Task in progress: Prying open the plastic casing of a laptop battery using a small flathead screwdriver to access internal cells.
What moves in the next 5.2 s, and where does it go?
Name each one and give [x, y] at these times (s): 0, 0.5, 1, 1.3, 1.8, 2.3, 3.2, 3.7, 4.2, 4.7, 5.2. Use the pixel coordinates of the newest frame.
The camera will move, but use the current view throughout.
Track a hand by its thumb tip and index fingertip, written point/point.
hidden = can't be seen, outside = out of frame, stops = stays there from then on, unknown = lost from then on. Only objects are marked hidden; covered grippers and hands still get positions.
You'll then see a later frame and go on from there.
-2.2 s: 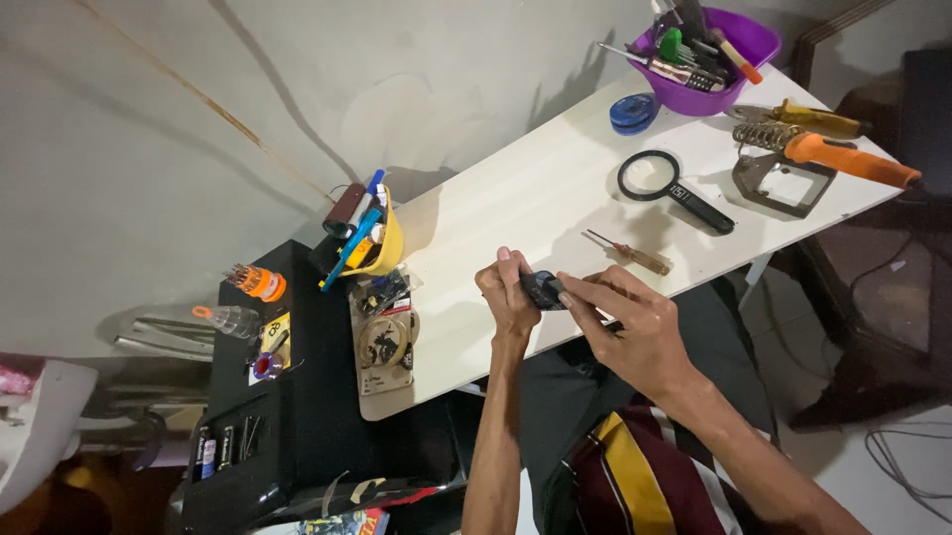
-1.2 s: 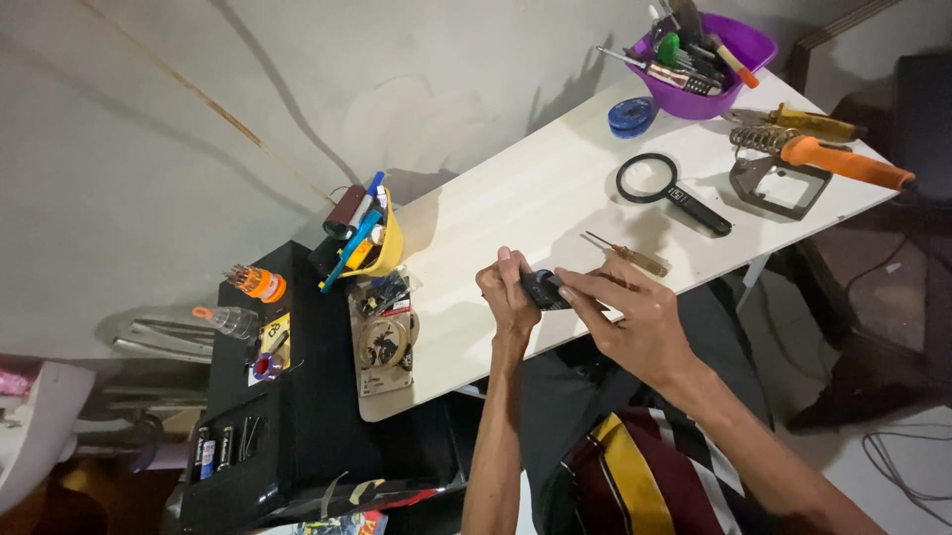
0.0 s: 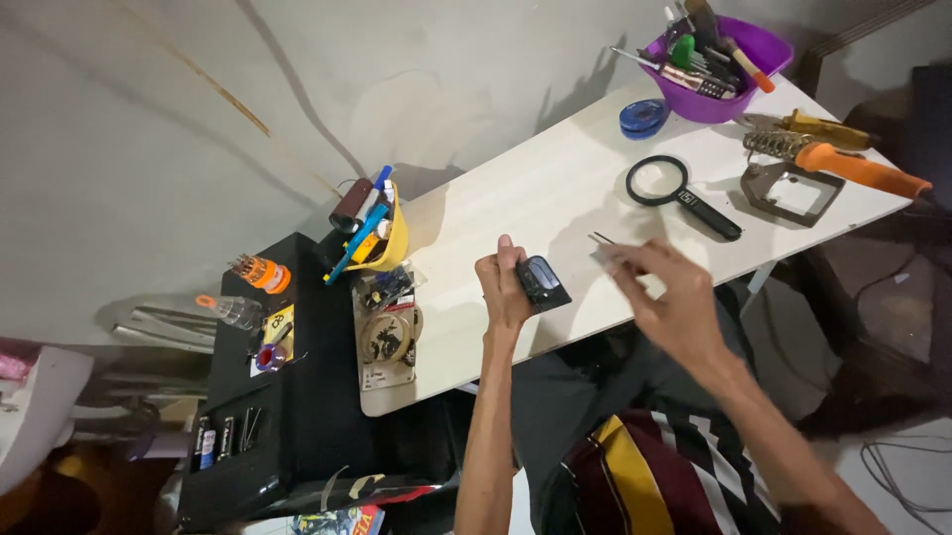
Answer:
black laptop battery: [541, 284] [526, 285] [529, 300] [537, 300] stops
small flathead screwdriver: [628, 251] [628, 251] [628, 251] [637, 252] [640, 302] [636, 315] [631, 314] [627, 315] [626, 316] [625, 321] [621, 323]
grey cutter blade: [602, 259] hidden hidden hidden [668, 245] stops
left hand: [507, 239]/[520, 281] [504, 238]/[514, 282] [558, 254]/[541, 286] [584, 303]/[553, 281] [578, 305]/[561, 282] [581, 298]/[571, 267] [580, 295]/[570, 273] [579, 295]/[568, 273] [579, 295]/[569, 274] [582, 297]/[569, 270] [588, 309]/[570, 272]
right hand: [609, 269]/[603, 253] [660, 244]/[655, 234] [662, 243]/[662, 233] [636, 266]/[643, 252] [642, 323]/[638, 302] [630, 333]/[621, 314] [625, 334]/[610, 307] [616, 331]/[609, 314] [609, 330]/[607, 326] [610, 333]/[609, 317] [617, 339]/[607, 315]

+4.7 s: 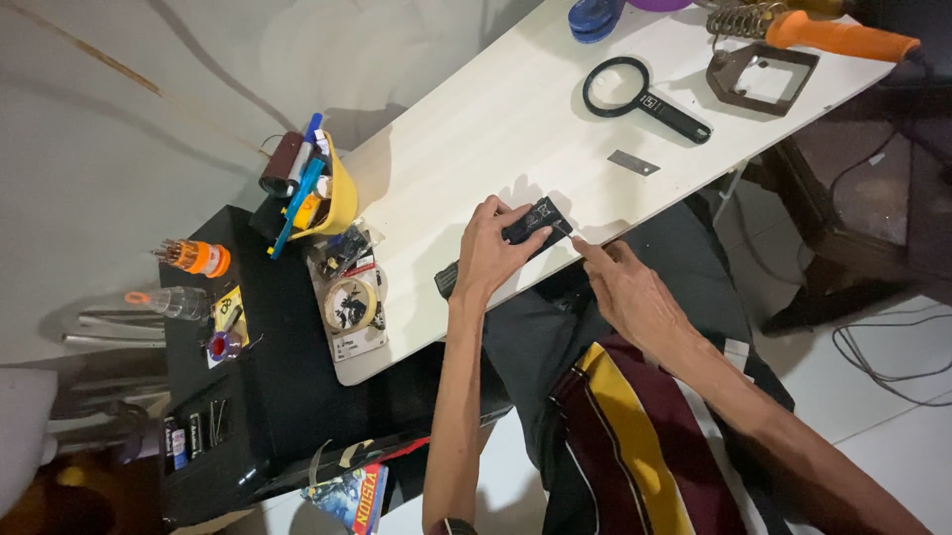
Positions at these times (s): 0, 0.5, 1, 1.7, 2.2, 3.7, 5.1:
black laptop battery: [506, 247] [505, 249] [508, 250] [506, 250] [505, 251] [539, 284] [539, 290]
left hand: [548, 235]/[531, 207] [556, 247]/[533, 209] [553, 242]/[533, 210] [550, 239]/[532, 210] [549, 237]/[532, 210] [529, 208]/[542, 212] [532, 211]/[549, 236]

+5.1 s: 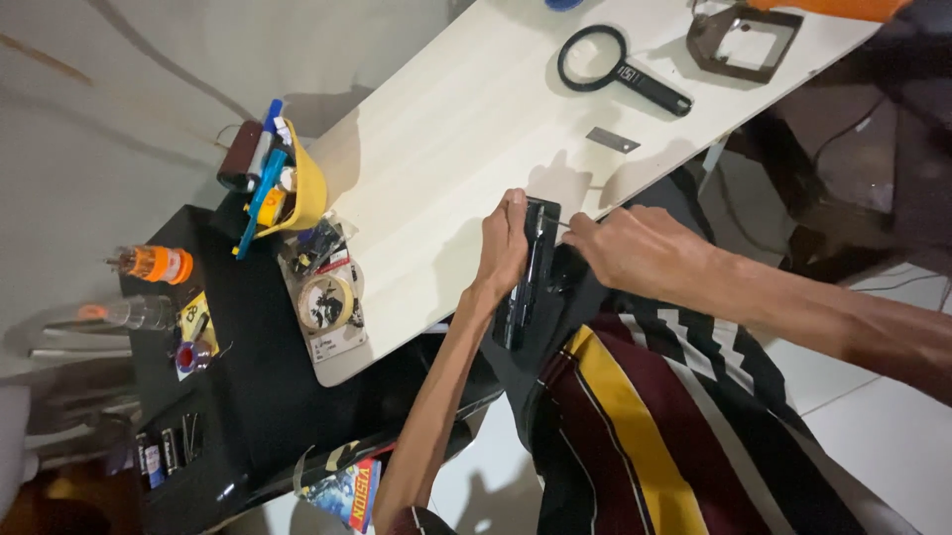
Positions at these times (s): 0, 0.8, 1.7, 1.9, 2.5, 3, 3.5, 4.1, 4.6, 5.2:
left hand: [513, 190]/[533, 215] [495, 190]/[522, 200] [493, 189]/[528, 219] [499, 188]/[532, 220] [504, 189]/[534, 216] [509, 192]/[536, 223] [513, 191]/[536, 216] [522, 191]/[535, 191] [520, 190]/[535, 189] [514, 191]/[522, 188]
right hand: [577, 242]/[578, 235] [561, 240]/[559, 231] [563, 225]/[581, 224] [563, 229]/[576, 228] [569, 228]/[580, 228] [571, 225]/[584, 223] [567, 227]/[565, 205] [569, 224]/[571, 215] [570, 222]/[562, 206] [581, 246]/[574, 239]

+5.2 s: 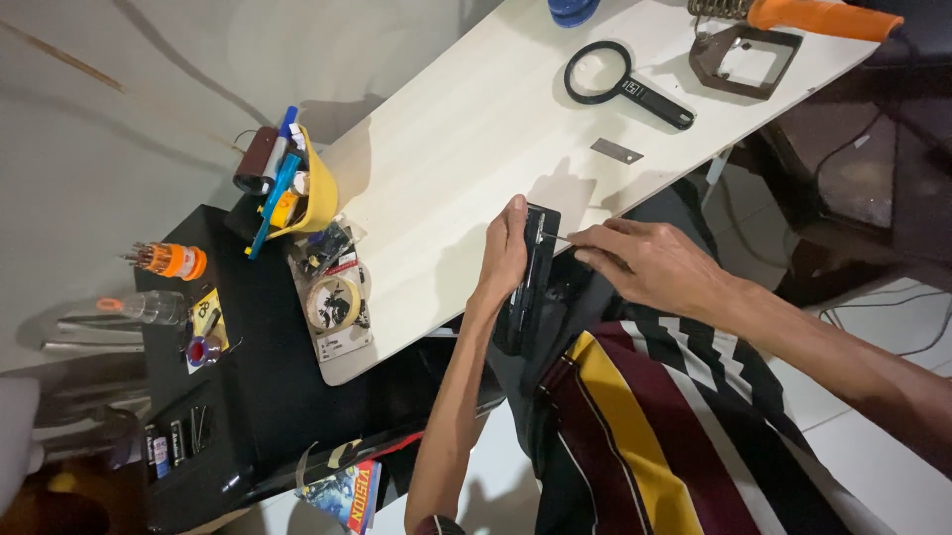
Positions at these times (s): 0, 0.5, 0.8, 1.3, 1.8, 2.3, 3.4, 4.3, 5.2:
small flathead screwdriver: [586, 245] [576, 245] [576, 247] [577, 243] [581, 244] [584, 242] [573, 231] stops
left hand: [519, 200]/[527, 198] [521, 201]/[526, 195] [521, 201]/[524, 196] [519, 199]/[522, 196] [519, 198]/[520, 197] [521, 197]/[520, 195] [507, 201]/[536, 227] [513, 200]/[528, 211] [511, 202]/[518, 204]
right hand: [582, 254]/[576, 248] [584, 257]/[560, 249] [591, 259]/[557, 245] [578, 252]/[561, 245] [571, 250]/[563, 252] [575, 251]/[566, 254] [567, 242]/[558, 238] [573, 239]/[563, 241] [567, 234]/[563, 237]

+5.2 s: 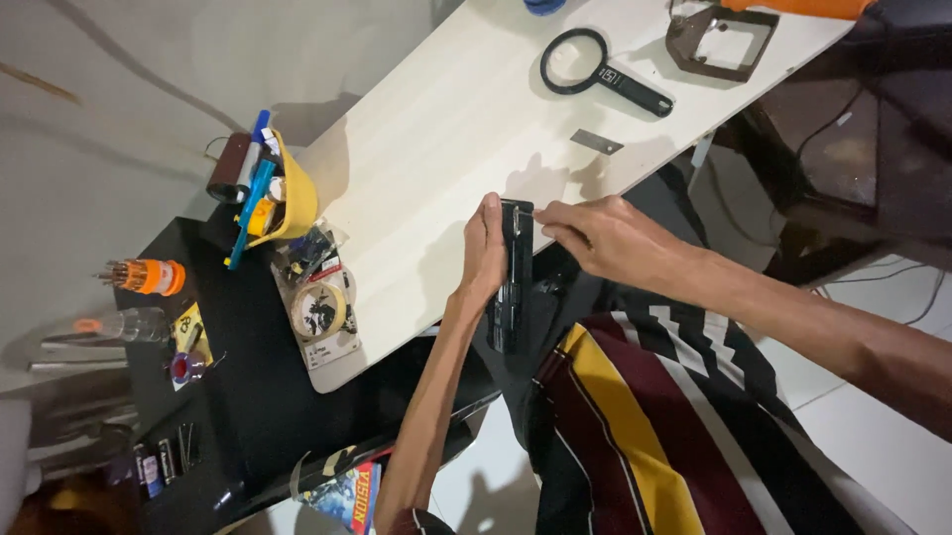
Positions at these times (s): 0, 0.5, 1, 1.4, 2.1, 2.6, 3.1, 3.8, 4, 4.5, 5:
black laptop battery: [513, 275] [512, 270] [510, 286] [493, 262] [494, 256] [479, 257] [481, 243] [477, 238] stops
small flathead screwdriver: [559, 221] [562, 244] [562, 259] [591, 250] [588, 267] [567, 289] [582, 277] [577, 274] [576, 274] [570, 272] [569, 270]
left hand: [494, 200]/[502, 200] [480, 205]/[521, 231] [486, 244]/[506, 291] [535, 219]/[508, 260] [535, 204]/[507, 260] [521, 215]/[497, 264] [538, 209]/[517, 242] [544, 208]/[523, 225] [541, 208]/[517, 225] [531, 207]/[516, 229] [531, 206]/[515, 226]
right hand: [551, 232]/[547, 234] [558, 248]/[546, 243] [577, 274]/[554, 251] [587, 277]/[574, 251] [576, 265]/[557, 256] [570, 297]/[547, 278] [577, 283]/[560, 276] [575, 281]/[556, 267] [575, 283]/[556, 270] [579, 285]/[568, 283] [570, 281]/[558, 278]

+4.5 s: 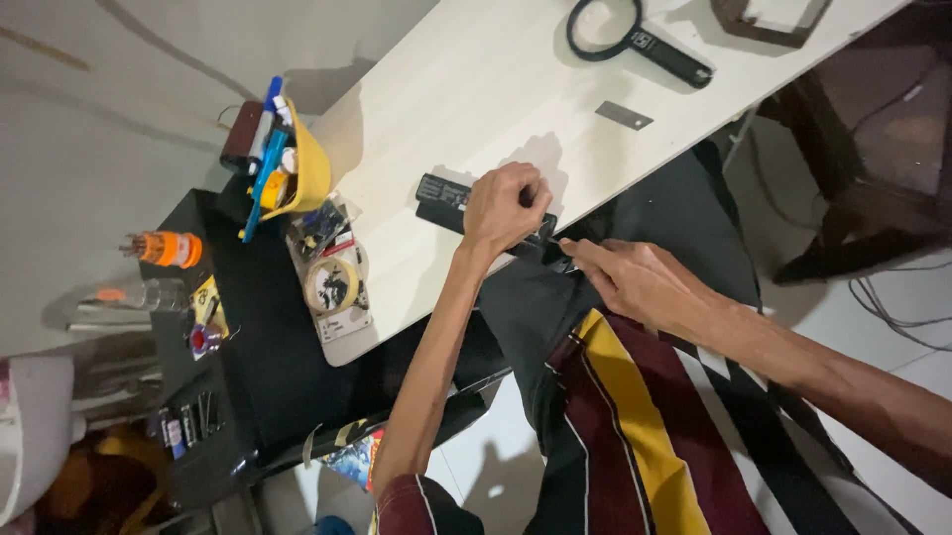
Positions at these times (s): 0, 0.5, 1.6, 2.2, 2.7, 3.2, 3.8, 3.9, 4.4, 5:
small flathead screwdriver: [582, 254] [581, 252] [571, 247] [565, 248] [565, 251] [600, 246] [596, 254] [594, 255] [575, 248] [578, 246]
left hand: [543, 182]/[527, 206] [544, 182]/[526, 203] [486, 206]/[504, 213] [502, 204]/[517, 212] [497, 203]/[504, 212] [503, 297]/[514, 289] [484, 256]/[477, 252] [470, 237]/[464, 223] [440, 153]/[419, 150] [438, 156]/[420, 156]
right hand: [590, 268]/[578, 265] [581, 262]/[569, 259] [570, 257]/[552, 244] [565, 257]/[554, 250] [559, 257]/[542, 245] [595, 253]/[577, 233] [588, 256]/[573, 238] [587, 258]/[572, 237] [569, 257]/[553, 235] [567, 254]/[553, 234]

